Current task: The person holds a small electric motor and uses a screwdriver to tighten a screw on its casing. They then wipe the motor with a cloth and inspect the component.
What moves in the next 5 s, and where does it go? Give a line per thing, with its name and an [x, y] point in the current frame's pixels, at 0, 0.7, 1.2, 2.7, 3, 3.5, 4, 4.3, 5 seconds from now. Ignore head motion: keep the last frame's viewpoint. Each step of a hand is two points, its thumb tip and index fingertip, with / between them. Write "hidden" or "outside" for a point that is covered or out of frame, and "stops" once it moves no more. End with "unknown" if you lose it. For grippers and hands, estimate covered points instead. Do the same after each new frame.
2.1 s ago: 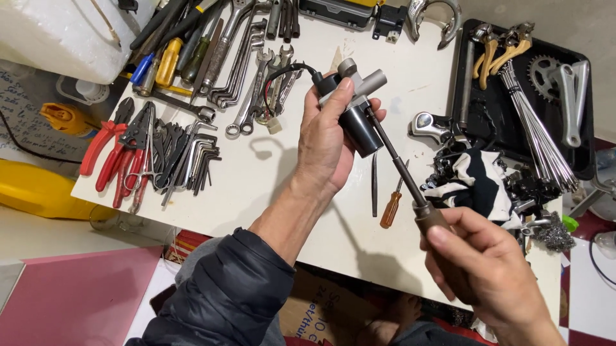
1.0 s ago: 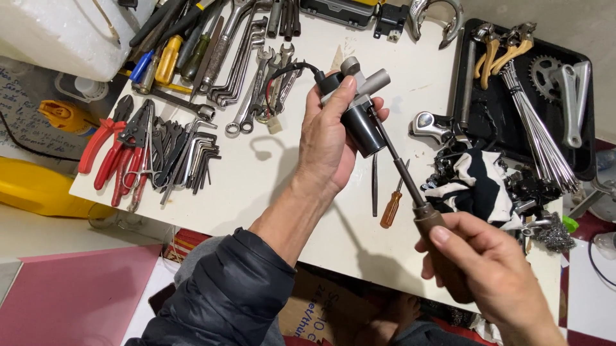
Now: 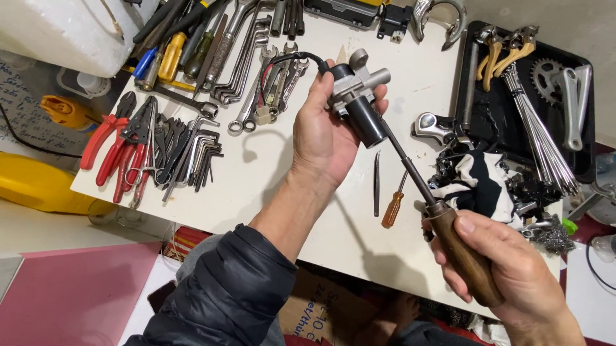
large wooden-handled screwdriver: [432, 205] [418, 213] [424, 208] [423, 199] [426, 202] [417, 203] [421, 205] stops
left hand: [329, 74]/[342, 65] [326, 79]/[331, 76] [353, 86]/[336, 68] [358, 88]/[333, 69] [363, 89]/[337, 68] [360, 85]/[332, 63] [362, 89]/[336, 69] stops
right hand: [462, 221]/[433, 232] [424, 245]/[424, 221] [430, 238]/[432, 215] [428, 228]/[434, 195] [435, 227]/[434, 202] [424, 229]/[417, 217] [416, 241]/[429, 216] [427, 228]/[415, 219] [430, 238]/[434, 229]

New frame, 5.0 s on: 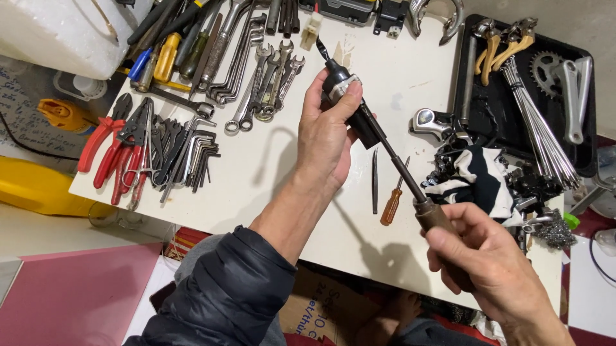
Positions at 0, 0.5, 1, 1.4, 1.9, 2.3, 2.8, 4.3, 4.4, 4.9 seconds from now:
right hand: [430, 235]/[433, 226] [426, 242]/[444, 231] [416, 247]/[433, 232] [428, 235]/[423, 209] [436, 235]/[425, 202] [439, 221]/[420, 238] [428, 235]/[422, 200] [417, 247]/[426, 220] [433, 243]/[438, 234] [432, 241]/[439, 231]

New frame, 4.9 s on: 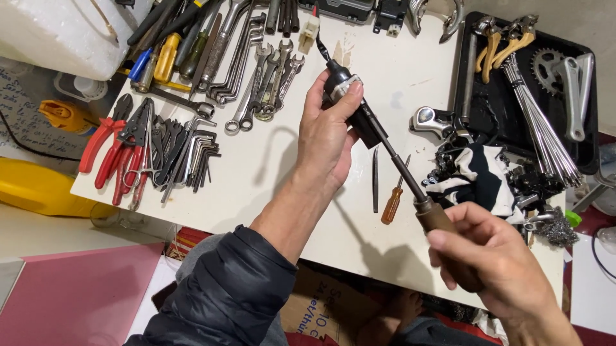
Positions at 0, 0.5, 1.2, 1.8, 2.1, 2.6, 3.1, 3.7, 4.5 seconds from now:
right hand: [432, 239]/[439, 230] [441, 233]/[442, 233] [434, 233]/[422, 224] [422, 242]/[435, 216] [453, 222]/[424, 232] [447, 229]/[421, 232] [446, 236]/[429, 239] [446, 233]/[443, 234] [437, 234]/[437, 222]

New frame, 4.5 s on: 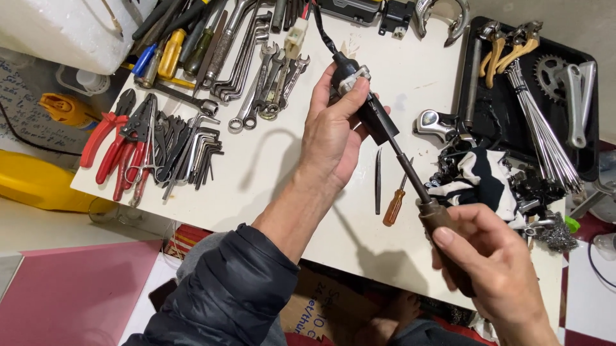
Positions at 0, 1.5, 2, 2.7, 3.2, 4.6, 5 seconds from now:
black and silver motor with wire connector: [360, 95] [359, 92] [360, 91] [362, 87] stops
left hand: [365, 85]/[342, 61] [361, 82]/[344, 58] [362, 83]/[345, 60] [360, 82]/[346, 52] [359, 74]/[350, 49] [368, 81]/[357, 56] [369, 80]/[354, 57]
right hand: [439, 236]/[439, 224] [445, 230]/[428, 216] [440, 232]/[447, 205] [443, 235]/[444, 204] [431, 238]/[440, 216] [451, 239]/[432, 239] [434, 235]/[451, 215]

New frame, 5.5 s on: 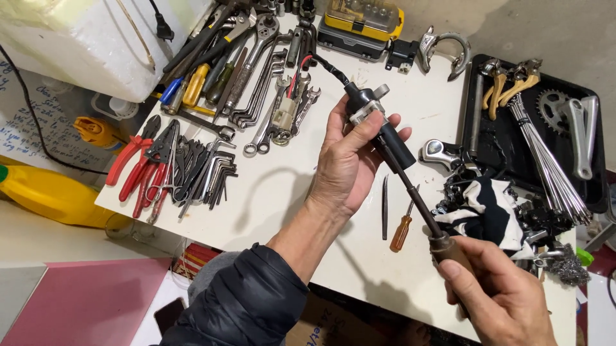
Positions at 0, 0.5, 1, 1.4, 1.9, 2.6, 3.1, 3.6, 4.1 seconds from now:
black and silver motor with wire connector: [374, 123] [377, 121] [374, 128] [377, 128] [376, 125] [352, 114] [367, 122] [375, 137] [387, 146]
large wooden-handled screwdriver: [437, 235] [439, 241] [438, 234] [435, 241] [433, 242] [434, 237] [391, 230] [365, 231] [375, 230]
left hand: [378, 116]/[363, 93] [375, 114]/[366, 89] [376, 118]/[360, 96] [378, 121]/[363, 94] [376, 118]/[362, 90] [355, 105]/[337, 81] [357, 105]/[358, 96] [375, 118]/[359, 106] [378, 123]/[369, 114]
right hand: [448, 267]/[445, 244] [468, 256]/[425, 260] [449, 258]/[451, 231] [454, 255]/[435, 242] [456, 254]/[424, 250] [464, 247]/[423, 253] [387, 244]/[400, 242] [361, 244]/[378, 244] [387, 203]/[424, 188]

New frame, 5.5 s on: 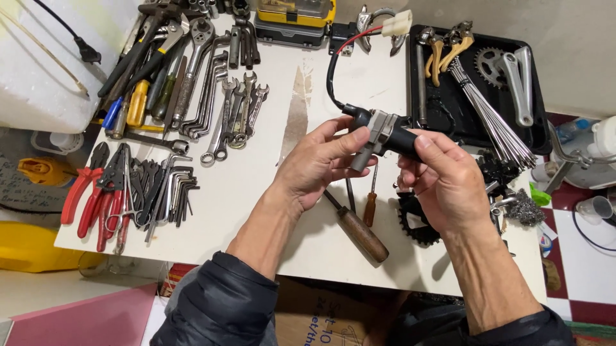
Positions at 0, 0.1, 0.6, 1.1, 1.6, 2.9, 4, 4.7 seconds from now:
black and silver motor with wire connector: [387, 135] [389, 135] [384, 138] [387, 140] [376, 160] [380, 161] [375, 158] [388, 148]
left hand: [365, 126]/[364, 124] [367, 125]/[366, 125] [353, 121]/[358, 114] [353, 119]/[356, 111] [304, 100]/[321, 89] [322, 107]/[334, 102] [311, 98]/[323, 89] [377, 140]/[369, 140]
right hand: [422, 137]/[405, 135] [427, 135]/[408, 132] [429, 135]/[413, 132] [431, 135]/[409, 134] [415, 146]/[395, 146] [419, 149]/[402, 147] [415, 148]/[400, 146] [424, 137]/[408, 138]

